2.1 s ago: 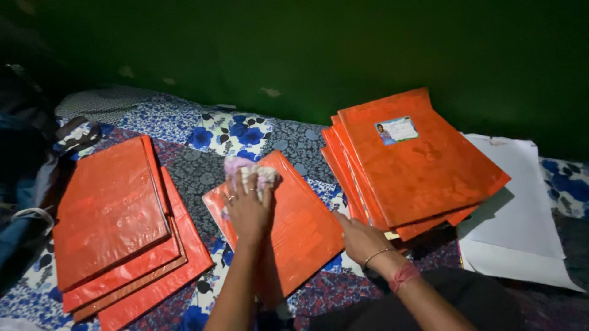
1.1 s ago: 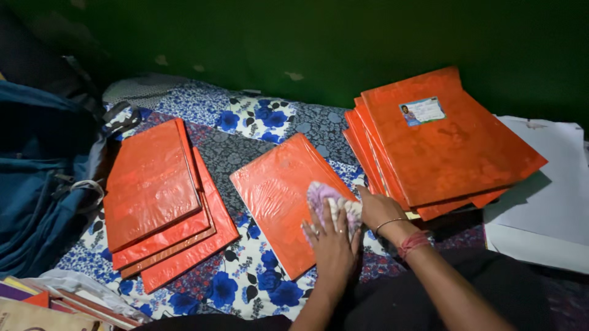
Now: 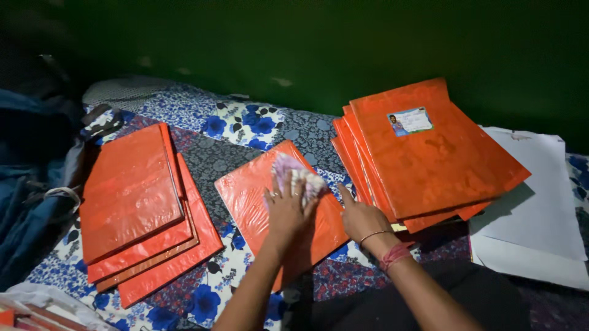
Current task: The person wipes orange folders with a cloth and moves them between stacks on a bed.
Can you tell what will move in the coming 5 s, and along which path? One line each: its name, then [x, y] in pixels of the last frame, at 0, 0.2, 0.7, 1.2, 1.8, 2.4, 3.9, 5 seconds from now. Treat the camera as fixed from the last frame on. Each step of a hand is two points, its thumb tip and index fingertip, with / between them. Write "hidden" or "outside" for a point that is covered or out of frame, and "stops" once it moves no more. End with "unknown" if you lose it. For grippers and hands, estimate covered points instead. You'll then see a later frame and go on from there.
purple and white cloth: [298, 178] [315, 192] [324, 214] [312, 211] [319, 208] [326, 203] [283, 239] [308, 180]
orange folder with purple name label: [281, 211] [282, 204] [280, 208] [274, 213] [276, 212] [284, 219] [302, 236] [303, 227]
left hand: [316, 200]/[301, 177] [328, 221]/[318, 197] [303, 220]/[298, 187] [252, 234]/[256, 225] [255, 235]/[257, 226] [251, 235]/[250, 226] [258, 235]/[259, 226] [278, 244]/[279, 238]
right hand: [347, 213]/[344, 184] [332, 210]/[336, 178] [315, 224]/[317, 188] [314, 236]/[301, 216] [317, 222]/[318, 187] [318, 198]/[315, 196] [286, 241]/[276, 210] [305, 181]/[304, 156]

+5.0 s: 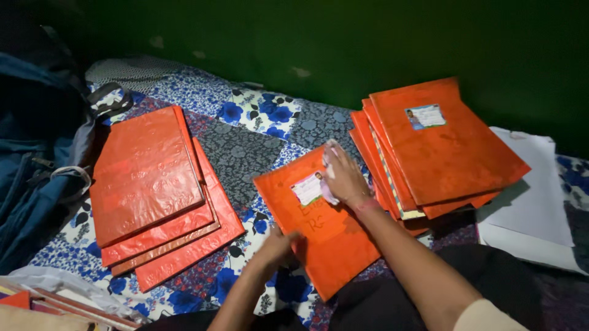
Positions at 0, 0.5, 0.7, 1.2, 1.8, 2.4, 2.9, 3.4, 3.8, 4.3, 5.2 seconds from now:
purple and white cloth: [330, 173] [333, 243] [340, 274] [403, 203] [409, 218] [525, 210] [564, 197] [356, 222] [357, 220] [352, 225] [358, 210]
orange folder with purple name label: [320, 219] [324, 199] [331, 201] [304, 190] [338, 172] [480, 160] stops
orange folder with torn white label: [145, 175] [145, 175] [145, 175] [145, 175] [145, 175] [145, 175] [145, 175] [145, 175] [145, 175] [155, 174] [311, 224]
left hand: [298, 234]/[297, 229] [297, 211]/[298, 213] [308, 223]/[306, 224] [271, 210]/[281, 199] [314, 219]/[306, 195] [296, 216]/[297, 205] [291, 212]/[293, 203] [238, 210]/[203, 190] [211, 197]/[174, 189] [202, 199]/[194, 194] [348, 246]/[346, 244]
right hand: [327, 174]/[327, 150] [328, 247]/[322, 221] [323, 292]/[321, 235] [396, 215]/[398, 189] [412, 202]/[409, 201] [535, 194]/[536, 195] [544, 187]/outside [352, 229]/[347, 213] [350, 224]/[348, 206] [344, 227]/[341, 210] [364, 221]/[354, 186]

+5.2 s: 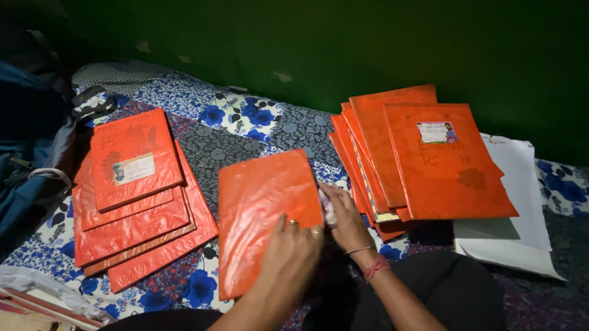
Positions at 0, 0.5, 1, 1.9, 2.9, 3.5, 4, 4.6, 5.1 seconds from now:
purple and white cloth: [327, 207] [333, 226] [339, 217] [322, 223] [330, 212] [315, 213] [284, 195] [275, 189] [276, 177]
orange folder with torn white label: [269, 219] [237, 207] [271, 191] [274, 198] [279, 207] [270, 208] [259, 203] [255, 201] [261, 196]
left hand: [312, 242]/[310, 240] [296, 217]/[306, 186] [262, 204]/[270, 177] [225, 211]/[217, 195] [240, 248]/[243, 220] [249, 238]/[250, 221] [234, 201]/[225, 202] [233, 202]/[231, 189] [237, 204]/[232, 187]
right hand: [334, 218]/[322, 183] [325, 219]/[323, 208] [332, 199]/[334, 195] [314, 212]/[316, 206] [332, 216]/[326, 193] [273, 227]/[279, 197] [262, 207]/[257, 189] [258, 201]/[251, 186] [259, 187]/[252, 171]

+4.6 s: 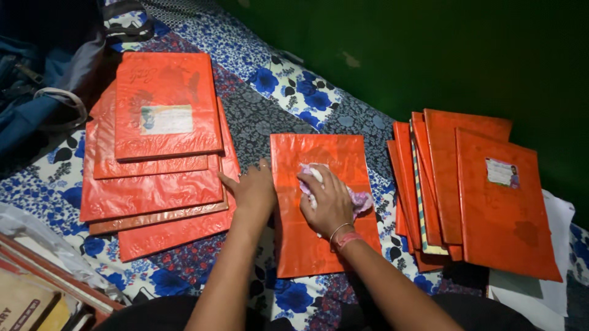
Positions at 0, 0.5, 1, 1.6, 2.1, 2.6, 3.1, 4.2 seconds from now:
purple and white cloth: [329, 188] [332, 175] [357, 172] [371, 201] [378, 229] [354, 237] [300, 184] [377, 188]
left hand: [260, 182]/[260, 166] [265, 186]/[262, 164] [278, 199]/[267, 170] [289, 213]/[285, 203] [293, 259]/[280, 233] [293, 234]/[282, 216] [288, 212]/[279, 194] [285, 224]/[274, 214]
right hand: [304, 196]/[301, 176] [308, 180]/[306, 158] [331, 173]/[333, 153] [348, 207]/[353, 184] [352, 237]/[361, 212] [322, 250]/[334, 219] [282, 196]/[282, 168] [357, 195]/[367, 173]

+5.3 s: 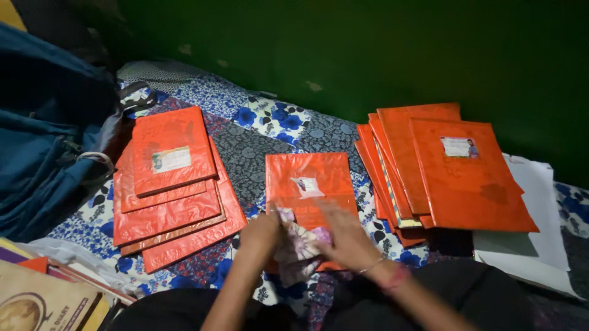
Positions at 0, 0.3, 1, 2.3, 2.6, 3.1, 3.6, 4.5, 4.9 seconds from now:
purple and white cloth: [297, 244] [315, 233] [336, 204] [274, 177] [278, 199] [338, 220] [299, 174] [338, 179] [323, 207]
orange folder with torn white label: [311, 208] [316, 206] [311, 207] [310, 202] [313, 201] [314, 202] [306, 197] stops
left hand: [286, 226]/[270, 210] [333, 252]/[307, 209] [356, 219]/[341, 188] [289, 186]/[271, 164] [296, 209]/[276, 186] [360, 235]/[348, 209] [316, 172]/[303, 152] [359, 189]/[353, 164] [339, 221]/[336, 193]
right hand: [313, 243]/[320, 199] [360, 217]/[362, 195] [350, 205]/[351, 206] [343, 213]/[351, 204] [345, 212]/[352, 203] [355, 203]/[353, 198] [348, 205]/[349, 197] [351, 206]/[351, 195] [351, 198]/[347, 200]

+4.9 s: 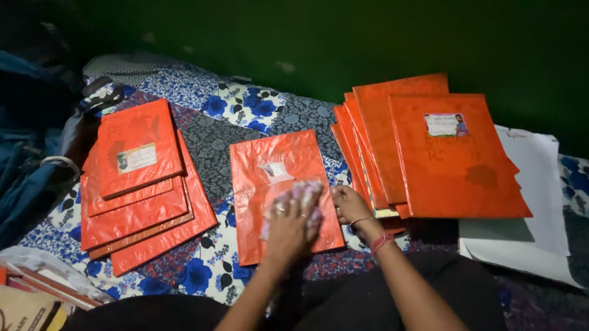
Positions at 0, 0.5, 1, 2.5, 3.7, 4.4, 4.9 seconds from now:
purple and white cloth: [296, 204] [240, 216] [311, 203] [342, 187] [254, 213] [285, 152] [314, 181]
left hand: [314, 218]/[309, 189] [253, 200]/[235, 181] [261, 202]/[257, 195] [231, 209]/[229, 191] [242, 236]/[243, 234] [248, 237]/[246, 235] [245, 238]/[246, 239]
right hand: [333, 191]/[330, 193] [321, 200]/[330, 183] [314, 198]/[315, 180] [337, 194]/[340, 177] [237, 226]/[237, 198] [273, 155]/[277, 134] [297, 188]/[308, 166]

